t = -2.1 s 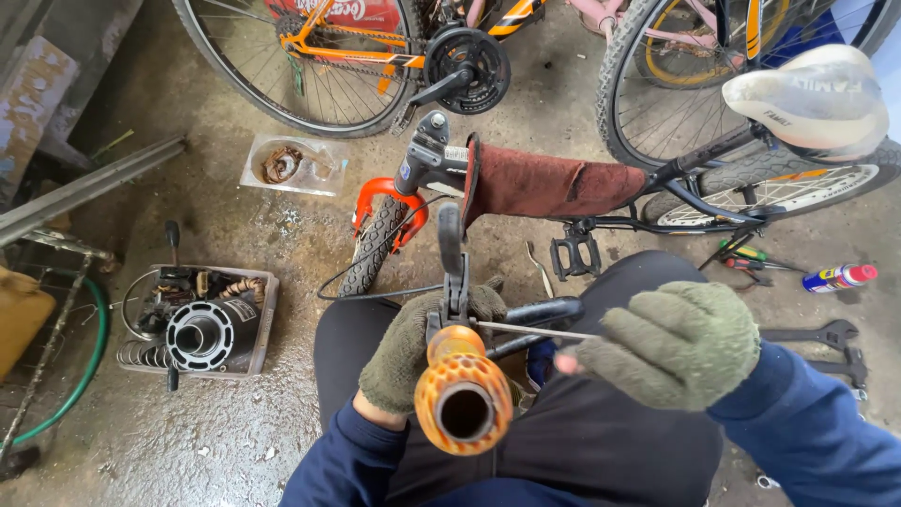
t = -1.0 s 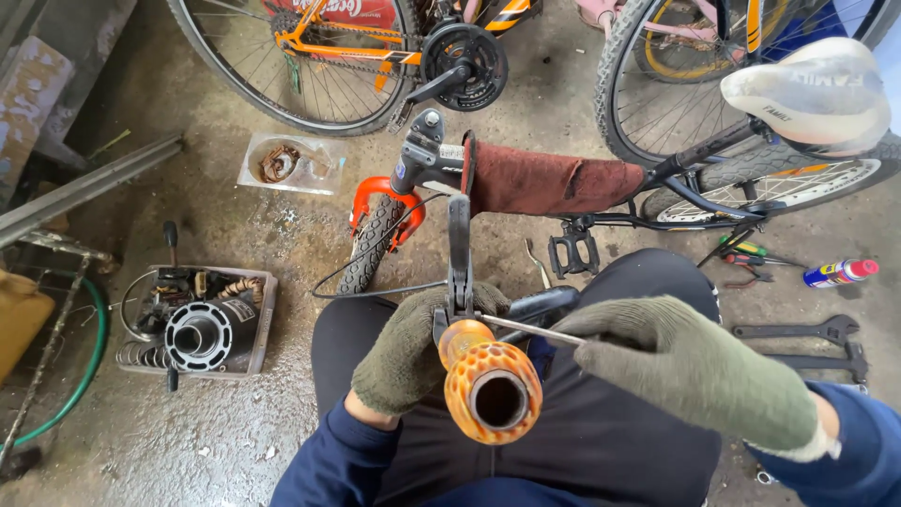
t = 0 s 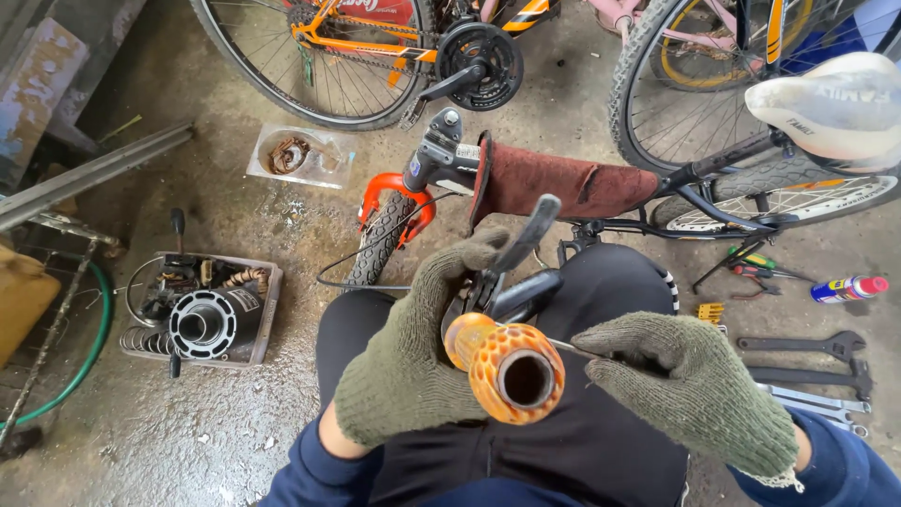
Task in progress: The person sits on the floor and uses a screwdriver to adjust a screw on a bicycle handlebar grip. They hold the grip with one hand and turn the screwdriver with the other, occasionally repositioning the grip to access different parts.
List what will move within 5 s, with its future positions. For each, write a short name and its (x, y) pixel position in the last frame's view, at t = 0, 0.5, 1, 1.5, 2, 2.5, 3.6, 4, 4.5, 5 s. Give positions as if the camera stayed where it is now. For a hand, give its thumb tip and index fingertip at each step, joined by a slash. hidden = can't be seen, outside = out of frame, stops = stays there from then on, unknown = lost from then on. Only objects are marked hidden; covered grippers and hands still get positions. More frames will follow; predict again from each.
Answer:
black handlebar with orange grip and brake lever: (472, 339) (467, 357) (465, 335) (508, 297) (501, 313) (491, 311) (466, 304) (459, 311) (451, 302) (472, 313)
long silver hex key: (584, 353) (536, 342) (532, 329) (560, 313) (543, 319) (521, 303) (500, 316) (497, 327) (520, 294) (493, 268)
left hand: (527, 390)/(496, 260) (498, 389)/(507, 252) (496, 360)/(490, 265) (533, 302)/(543, 239) (527, 314)/(538, 266) (513, 318)/(479, 256) (495, 321)/(457, 261) (483, 315)/(457, 266) (471, 301)/(452, 262) (495, 321)/(467, 273)
right hand: (600, 376)/(586, 350) (580, 366)/(565, 345) (568, 348)/(549, 331) (562, 326)/(567, 305) (542, 328)/(556, 329) (539, 312)/(540, 288) (523, 337)/(514, 317) (515, 353)/(499, 336) (499, 319)/(521, 276) (505, 298)/(508, 284)

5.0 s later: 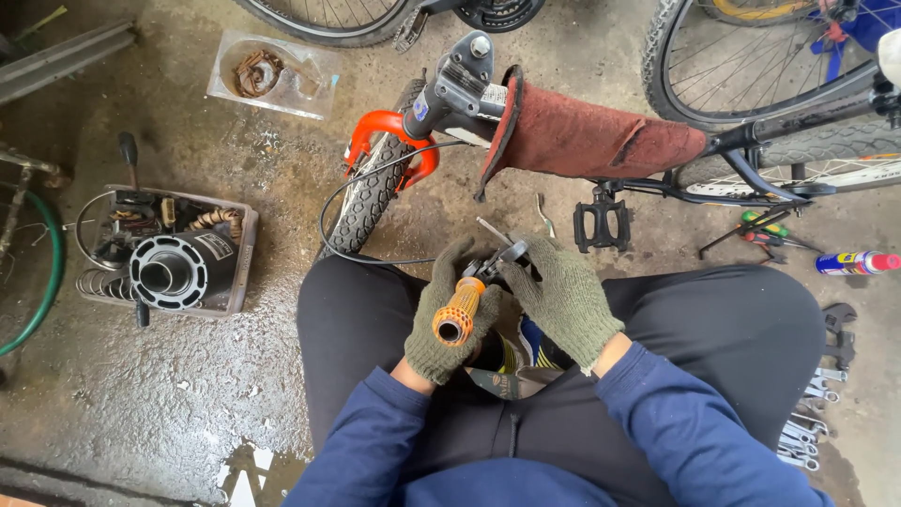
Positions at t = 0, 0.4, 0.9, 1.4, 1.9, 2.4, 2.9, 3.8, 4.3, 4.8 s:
black handlebar with orange grip and brake lever: (470, 287) (482, 292) (455, 273) (458, 273) (459, 271) (453, 269) (451, 266) (471, 285) (484, 301) (475, 296)
long silver hex key: (497, 234) (506, 230) (512, 277) (503, 288) (503, 288) (501, 285) (561, 235) (534, 196) (522, 220) (512, 240)
left hand: (497, 299)/(467, 241) (496, 317)/(474, 258) (477, 287)/(452, 243) (478, 288)/(457, 245) (475, 294)/(459, 245) (469, 283)/(449, 243) (476, 274)/(444, 240) (482, 289)/(466, 256) (507, 278)/(504, 216) (490, 261)/(490, 228)
right hand: (508, 271)/(513, 253) (514, 269)/(515, 254) (521, 311)/(524, 273) (528, 315)/(518, 290) (511, 301)/(514, 301) (508, 307)/(510, 279) (573, 273)/(566, 256) (510, 241)/(535, 218) (498, 262)/(504, 240) (527, 266)/(522, 249)

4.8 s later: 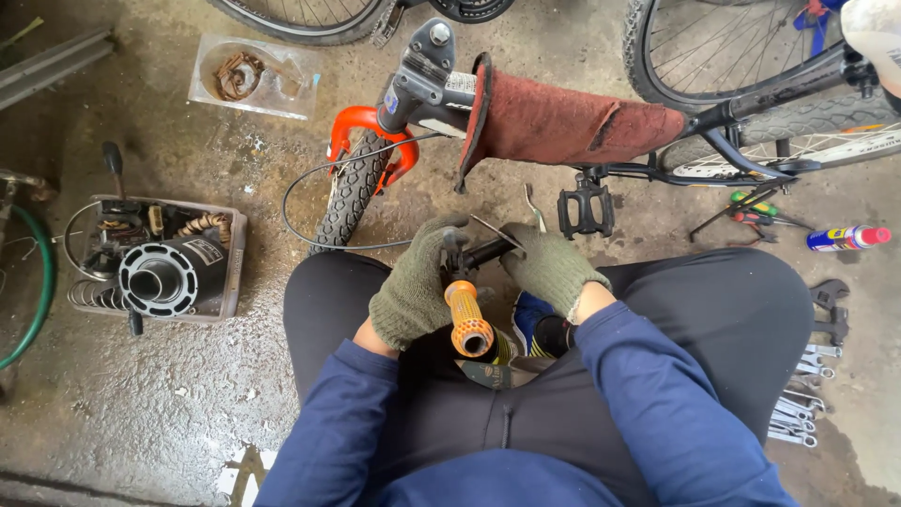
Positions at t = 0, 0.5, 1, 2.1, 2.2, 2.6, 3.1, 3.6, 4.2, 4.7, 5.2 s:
black handlebar with orange grip and brake lever: (460, 292) (456, 296) (460, 297) (460, 286) (456, 287) (456, 287) (456, 287) (457, 288) (458, 290) (475, 310) (467, 304)
long silver hex key: (497, 232) (555, 196) (536, 236) (523, 304) (520, 314) (496, 299) (519, 251) (513, 299) (501, 294) (493, 205) (488, 229)
left hand: (469, 255)/(469, 222) (460, 265)/(472, 225) (481, 305)/(461, 237) (485, 285)/(459, 215) (483, 284)/(459, 213) (478, 278)/(456, 214) (475, 285)/(455, 212) (475, 276)/(454, 212) (486, 278)/(457, 218) (501, 278)/(489, 245) (486, 266)/(477, 232)
right hand: (513, 259)/(508, 241) (549, 256)/(537, 222) (499, 261)/(506, 244) (487, 293)/(482, 286) (483, 308)/(477, 299) (479, 276)/(482, 244) (498, 272)/(493, 253) (496, 280)/(484, 262) (475, 277)/(476, 261) (494, 253)/(507, 259) (484, 260)/(492, 235)

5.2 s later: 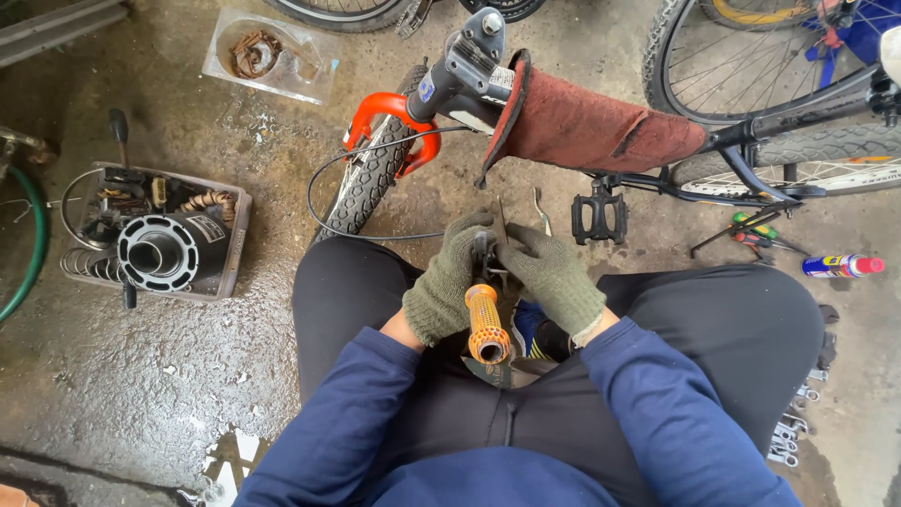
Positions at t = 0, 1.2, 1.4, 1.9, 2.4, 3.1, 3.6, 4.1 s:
long silver hex key: (501, 225) (511, 197) (511, 191) (512, 192) (514, 209) (510, 226) (518, 224) (517, 248)
left hand: (503, 260)/(495, 226) (454, 263)/(458, 252) (459, 258)/(464, 258) (455, 248)/(455, 260) (448, 255)/(453, 262) (446, 254)/(446, 269) (456, 269)/(464, 256) (456, 269)/(466, 250)
right hand: (495, 256)/(503, 232) (503, 258)/(507, 231) (501, 254)/(503, 228) (504, 250)/(502, 235) (503, 252)/(501, 239) (499, 259)/(496, 250) (506, 259)/(504, 251) (503, 268)/(502, 268)

